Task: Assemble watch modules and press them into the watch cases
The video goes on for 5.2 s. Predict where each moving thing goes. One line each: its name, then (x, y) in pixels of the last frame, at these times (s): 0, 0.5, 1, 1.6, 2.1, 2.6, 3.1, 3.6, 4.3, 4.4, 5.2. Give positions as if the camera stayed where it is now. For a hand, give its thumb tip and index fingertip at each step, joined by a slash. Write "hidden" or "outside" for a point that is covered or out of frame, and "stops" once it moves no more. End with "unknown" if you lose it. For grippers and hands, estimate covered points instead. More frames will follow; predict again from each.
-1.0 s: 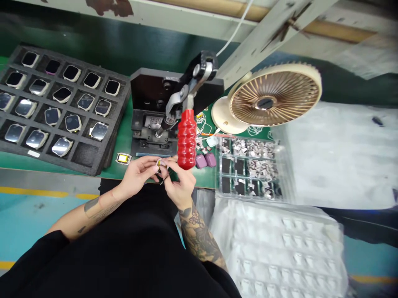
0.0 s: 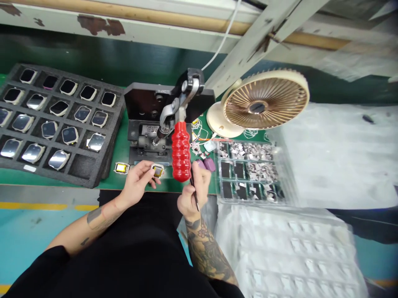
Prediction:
black tweezers: (194, 190) (195, 190) (180, 182) (182, 182) (181, 176) (173, 170) (180, 176) (187, 179) outside outside (178, 167)
watch case with yellow battery: (157, 171) (154, 169) (154, 171) (154, 170) (154, 171) (153, 172) (153, 172) (151, 170) (162, 176) stops
left hand: (158, 170)/(155, 170) (162, 172)/(158, 167) (159, 171)/(155, 167) (157, 169)/(157, 162) (157, 170)/(157, 163) (157, 173)/(157, 166) (157, 173)/(157, 166) (155, 172)/(154, 160) (164, 175)/(164, 168) (169, 178)/(167, 170) (169, 179)/(164, 173)
right hand: (187, 185)/(193, 163) (178, 178)/(178, 172) (169, 178)/(167, 174) (172, 178)/(171, 173) (170, 172)/(167, 169) (173, 169)/(168, 168) (171, 171)/(167, 169) (181, 179)/(179, 174) outside outside (246, 162)/(239, 157)

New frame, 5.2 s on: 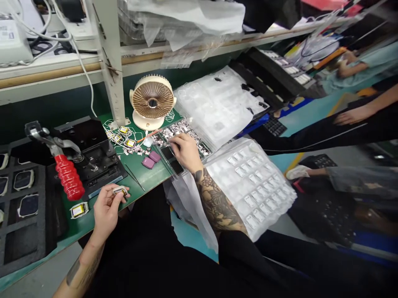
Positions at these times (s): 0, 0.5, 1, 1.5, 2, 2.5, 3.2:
left hand: (122, 191)/(118, 188) (121, 192)/(118, 189) (124, 193)/(125, 190) (126, 194)/(127, 193) (120, 195)/(119, 191) (120, 193)/(121, 192) (133, 195)/(123, 188)
right hand: (171, 142)/(167, 142) (157, 143)/(158, 143) (159, 142)/(158, 137) (128, 185)/(125, 184) (127, 187)/(125, 186) (122, 198)/(114, 193) (243, 175)/(243, 169)

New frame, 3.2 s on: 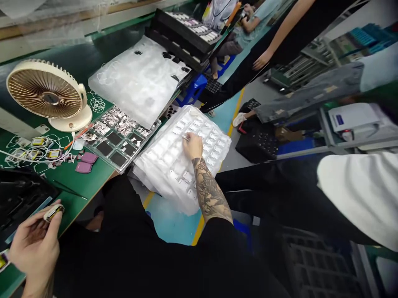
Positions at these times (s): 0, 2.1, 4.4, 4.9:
watch case with yellow battery: (53, 213) (15, 240) hidden hidden
left hand: (65, 210)/(49, 208) (23, 240)/(21, 234) outside outside

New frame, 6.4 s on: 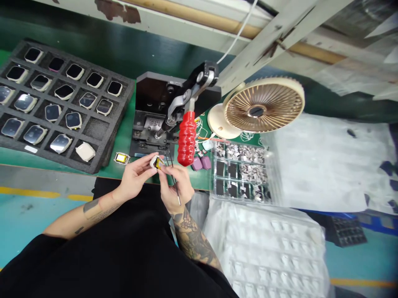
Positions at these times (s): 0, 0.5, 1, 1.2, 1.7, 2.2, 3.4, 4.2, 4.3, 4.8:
black tweezers: (175, 185) (168, 179) (194, 187) (205, 184) (179, 175) (179, 176) (364, 200) (180, 160) stops
watch case with yellow battery: (157, 163) (158, 161) (156, 163) (156, 164) (157, 165) (155, 166) (160, 167) (167, 167) stops
left hand: (158, 171)/(159, 155) (158, 167)/(160, 156) (159, 164)/(159, 160) (159, 163)/(159, 156) (161, 166)/(161, 159) (160, 167)/(159, 154) (165, 168)/(162, 164) stops
right hand: (161, 172)/(164, 169) (163, 174)/(162, 165) (188, 178)/(190, 170) (195, 177)/(195, 171) (171, 172)/(170, 169) (175, 173)/(173, 171) (397, 207)/(362, 191) (239, 167)/(233, 162) (239, 160)/(232, 155) (226, 152)/(224, 150)

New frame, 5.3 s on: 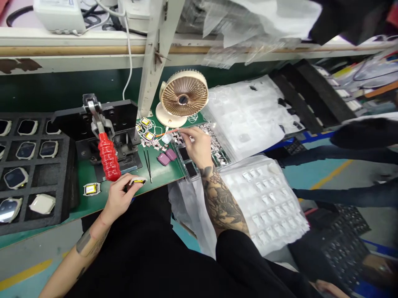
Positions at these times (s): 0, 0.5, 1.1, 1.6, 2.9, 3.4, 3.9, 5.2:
red-handled press lever: (109, 157) (109, 157) (109, 157) (109, 157) (109, 157) (109, 157) (98, 42) hidden
watch case with yellow battery: hidden hidden hidden hidden hidden hidden (110, 160) (151, 181)
watch case with yellow battery: (138, 181) (136, 179) (135, 180) (147, 182) (127, 182) (115, 186) (105, 191) (120, 159)
left hand: (141, 182)/(142, 181) (141, 181)/(140, 184) (139, 182)/(138, 181) (149, 183)/(141, 171) (128, 185)/(129, 173) (118, 188)/(118, 174) (116, 195)/(111, 184) (120, 173)/(118, 160)
right hand: (181, 135)/(176, 135) (143, 175)/(140, 175) (143, 187)/(137, 177) (239, 227)/(241, 219) (136, 184)/(133, 173) (127, 178)/(130, 154) (127, 162)/(124, 138) (150, 188)/(148, 172)

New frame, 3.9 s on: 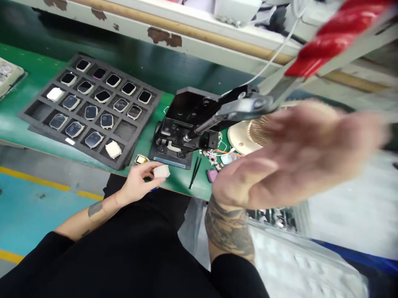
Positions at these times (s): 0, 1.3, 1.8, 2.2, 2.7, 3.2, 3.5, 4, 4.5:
black tweezers: (195, 171) (195, 171) (195, 171) (195, 171) (195, 171) (211, 178) (207, 183) (187, 186) (184, 191)
red-handled press lever: (339, 35) hidden hidden hidden (219, 147) stops
watch case with yellow battery: (174, 148) (203, 189) (143, 172) (109, 135) (127, 131) stops
watch case with yellow battery: (161, 171) (183, 152) (177, 151) hidden hidden hidden hidden hidden hidden
watch case with yellow battery: (134, 112) (134, 112) (134, 112) (134, 112) (134, 112) (136, 113) (153, 150) (181, 173) (178, 168)
left hand: (165, 180)/(162, 168) (175, 164)/(176, 151) (144, 170)/(149, 165) (109, 135)/(109, 127) (127, 121)/(130, 117) (136, 113)/(137, 114) (153, 145)/(158, 146) (181, 173)/(182, 165) (181, 173)/(178, 164)
right hand: (237, 165)/(241, 141) (197, 195)/(207, 180) unknown

